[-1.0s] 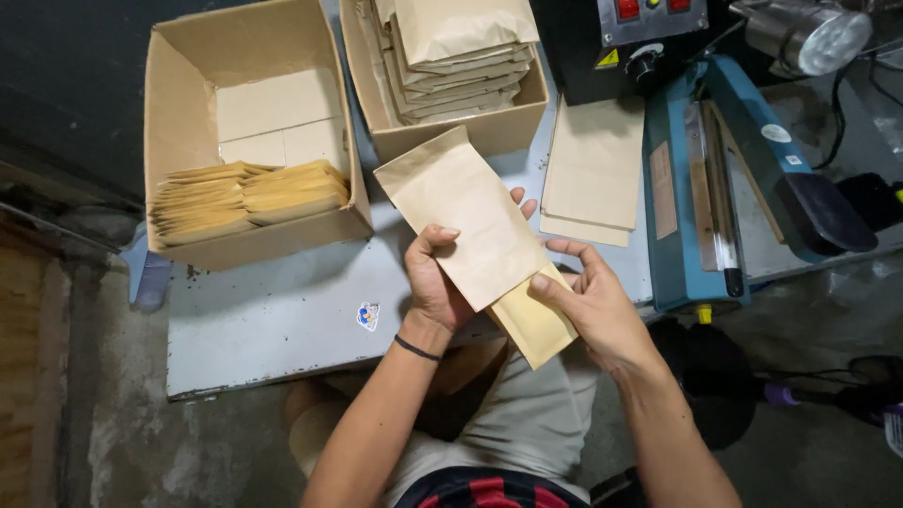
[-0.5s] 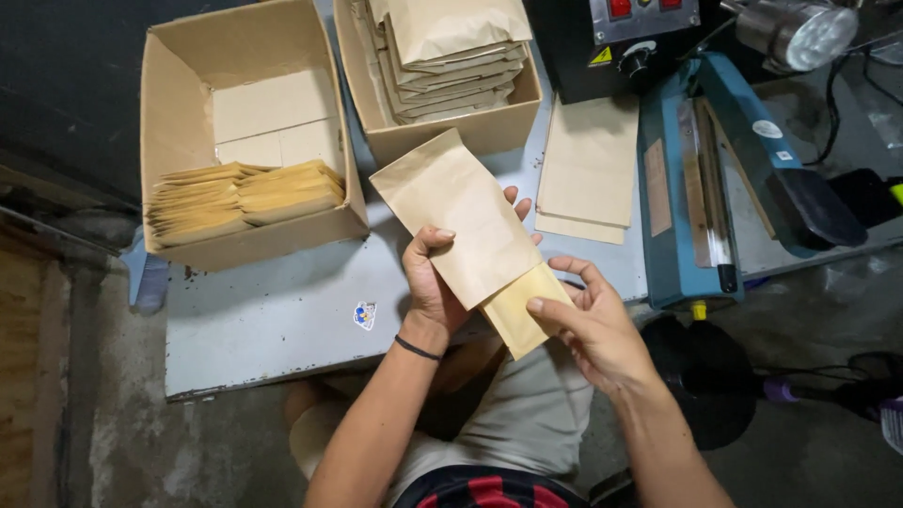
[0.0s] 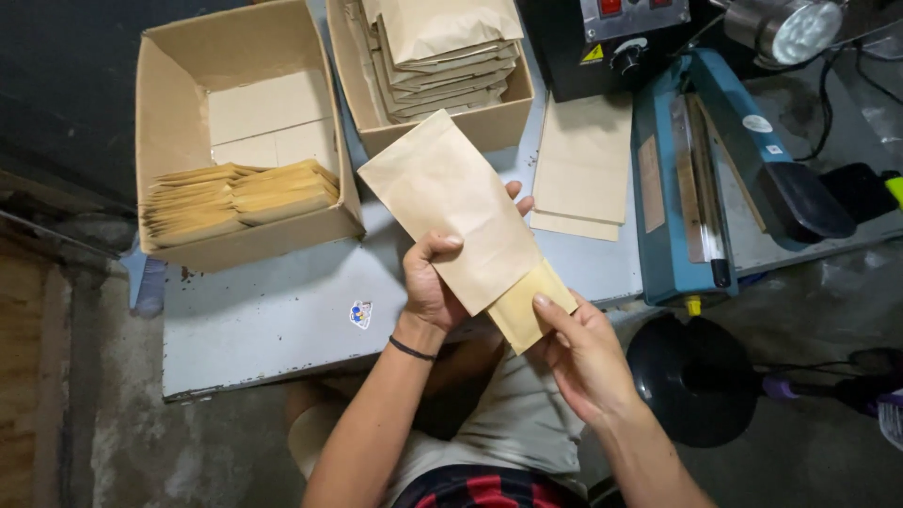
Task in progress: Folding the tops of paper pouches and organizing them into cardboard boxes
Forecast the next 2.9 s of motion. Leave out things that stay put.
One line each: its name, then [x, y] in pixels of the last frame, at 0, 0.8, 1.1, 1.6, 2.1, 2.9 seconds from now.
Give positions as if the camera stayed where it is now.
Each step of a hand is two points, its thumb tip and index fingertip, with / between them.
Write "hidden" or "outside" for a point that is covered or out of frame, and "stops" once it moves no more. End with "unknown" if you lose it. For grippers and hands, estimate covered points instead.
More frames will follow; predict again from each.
tan paper pouch: [451, 210] [452, 208] [453, 207] [456, 228] [456, 248] [468, 267]
small yellow packet: [516, 286] [507, 263] [512, 259] [537, 248] [535, 250] hidden
left hand: [457, 244]/[503, 186] [496, 263]/[522, 203] [515, 262]/[529, 223] [402, 256]/[401, 226] [423, 278]/[407, 228] [427, 278]/[438, 250]
right hand: [537, 298]/[525, 275] [533, 267]/[520, 256] [544, 260]/[533, 248] [565, 236]/[564, 228] [566, 238]/[569, 226] [532, 257]/[512, 236]

